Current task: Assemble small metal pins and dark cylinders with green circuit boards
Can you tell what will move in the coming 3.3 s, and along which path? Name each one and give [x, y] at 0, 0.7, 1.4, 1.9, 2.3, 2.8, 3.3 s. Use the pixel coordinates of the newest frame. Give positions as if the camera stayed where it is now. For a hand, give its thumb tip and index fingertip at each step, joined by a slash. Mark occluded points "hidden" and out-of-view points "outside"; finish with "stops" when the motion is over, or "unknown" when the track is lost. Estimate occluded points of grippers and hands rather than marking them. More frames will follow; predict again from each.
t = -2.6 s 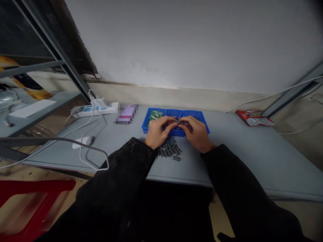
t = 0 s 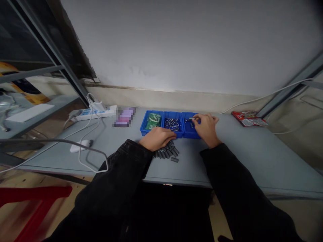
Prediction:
small dark gray cylinder: hidden hidden hidden [176, 127] [180, 121] stops
left hand: [175, 138]/[178, 139] [173, 141]/[177, 143] [170, 141]/[176, 142] [176, 131]/[177, 128] [178, 125]/[180, 120] [176, 126]/[178, 121] [176, 124]/[178, 121]
right hand: [193, 117]/[193, 119] [195, 118]/[192, 118] [194, 118]/[192, 119] [180, 124]/[183, 130] [183, 121]/[182, 123] [182, 123]/[179, 123] [182, 123]/[179, 121]

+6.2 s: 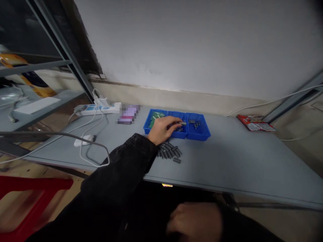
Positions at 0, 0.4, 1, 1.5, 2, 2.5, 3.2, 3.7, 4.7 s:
small dark gray cylinder: [182, 123] [179, 118] stops
left hand: [181, 125]/[182, 122] [178, 121]/[179, 118] stops
right hand: [178, 238]/[170, 239] [197, 105]/[196, 109] [182, 119]/[178, 117] [182, 119]/[179, 120] [182, 120]/[179, 122] [182, 120]/[179, 121] [180, 121]/[179, 118] [181, 121]/[178, 119] [181, 121]/[177, 120]

